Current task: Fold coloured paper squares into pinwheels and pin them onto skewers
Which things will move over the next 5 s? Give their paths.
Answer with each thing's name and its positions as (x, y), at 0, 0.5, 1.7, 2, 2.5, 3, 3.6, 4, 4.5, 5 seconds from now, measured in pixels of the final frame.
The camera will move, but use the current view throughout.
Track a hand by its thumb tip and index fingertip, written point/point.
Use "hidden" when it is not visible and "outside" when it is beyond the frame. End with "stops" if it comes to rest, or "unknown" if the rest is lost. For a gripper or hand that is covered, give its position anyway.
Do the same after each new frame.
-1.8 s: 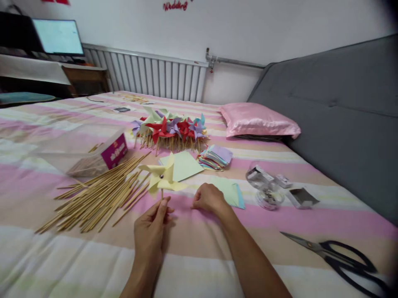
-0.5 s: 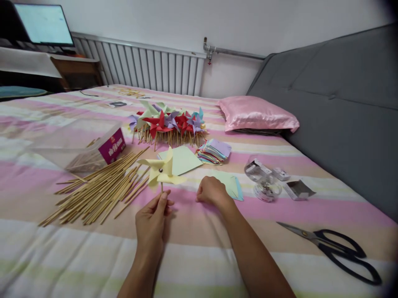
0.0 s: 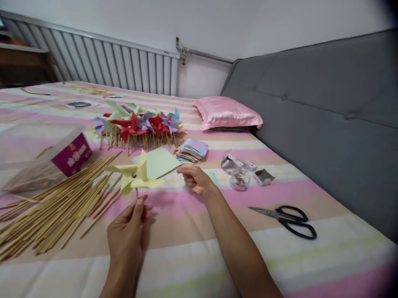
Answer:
yellow paper pinwheel on a skewer: (134, 176) (133, 178) (136, 177) (137, 181) (151, 180) (160, 175) (158, 175) (157, 175) (162, 175) (162, 175)
left hand: (145, 200)/(144, 196) (145, 200)/(144, 198) (146, 200)/(146, 196) (145, 203)/(148, 200) (155, 206)/(161, 208) (157, 210)/(162, 202) (157, 210)/(164, 206) stops
right hand: (176, 171)/(182, 176) (197, 160)/(197, 161) (259, 136)/(247, 141) (174, 153)/(177, 148) (146, 186)/(147, 183) (156, 174)/(156, 172) (153, 174)/(155, 172) (168, 163)/(169, 155) (168, 164)/(172, 157) (169, 166)/(172, 150)

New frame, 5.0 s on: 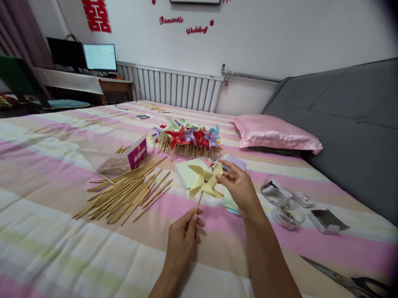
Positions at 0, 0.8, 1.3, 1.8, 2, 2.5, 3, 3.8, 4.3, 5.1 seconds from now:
yellow paper pinwheel on a skewer: (206, 181) (203, 180) (201, 179) (199, 179) (203, 181) (203, 181) (211, 183) stops
right hand: (216, 174)/(217, 160) (222, 168)/(216, 163) (216, 175)/(210, 177) (213, 179)/(215, 165) (217, 173)/(219, 156) (216, 177)/(213, 172) (216, 179)/(214, 175) (217, 184)/(215, 185) stops

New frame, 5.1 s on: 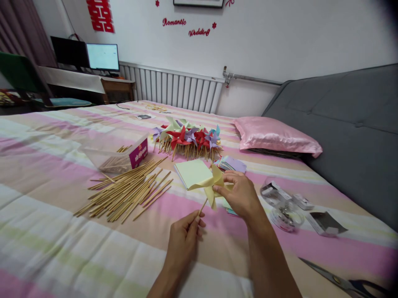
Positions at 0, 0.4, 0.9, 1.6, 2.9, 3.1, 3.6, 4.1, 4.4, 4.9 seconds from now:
yellow paper pinwheel on a skewer: (211, 185) (210, 184) (207, 183) (202, 180) (201, 176) (204, 179) (205, 177) (192, 177) (201, 180) (206, 180)
left hand: (200, 216)/(205, 216) (200, 215)/(205, 216) (199, 214)/(204, 215) (198, 212)/(201, 212) (197, 212)/(198, 212) (199, 213)/(199, 212) (199, 213)/(199, 212) (193, 209)/(197, 211) (197, 211)/(202, 214) (198, 213)/(204, 214)
right hand: (215, 186)/(213, 184) (213, 185)/(212, 180) (230, 175)/(223, 173) (216, 185)/(211, 186) (216, 184)/(221, 169) (213, 181)/(223, 164) (210, 182)/(219, 163) (213, 175)/(222, 162) (209, 179)/(211, 174) (207, 181)/(205, 178)

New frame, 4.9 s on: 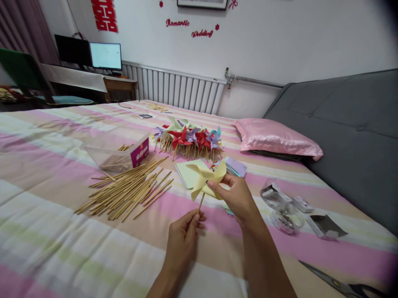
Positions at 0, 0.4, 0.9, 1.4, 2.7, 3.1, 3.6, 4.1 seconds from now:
yellow paper pinwheel on a skewer: (207, 180) (209, 182) (209, 182) (210, 184) (222, 192) (211, 185) (197, 181) (185, 179)
left hand: (199, 213)/(204, 215) (200, 215)/(205, 215) (200, 214)/(205, 215) (200, 214)/(204, 215) (199, 221)/(206, 215) (198, 215)/(203, 216) (196, 212)/(199, 216) (187, 211)/(194, 212)
right hand: (208, 181)/(207, 178) (208, 181)/(207, 178) (210, 179)/(209, 173) (221, 172)/(220, 169) (226, 184)/(218, 184) (227, 178)/(226, 165) (211, 189)/(214, 194) (184, 207)/(180, 210)

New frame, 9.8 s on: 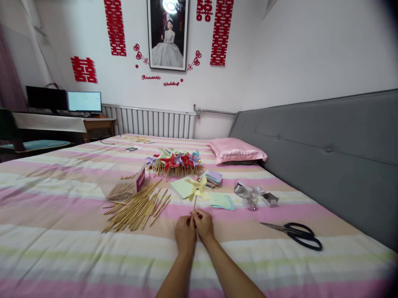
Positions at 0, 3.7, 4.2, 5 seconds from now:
yellow paper pinwheel on a skewer: (197, 189) (168, 164) stops
small pale green paper square: (220, 200) (220, 200) (218, 198) (220, 189)
right hand: (193, 210)/(189, 212) (204, 182)/(204, 183) (218, 204)/(217, 191) (226, 187)/(222, 188)

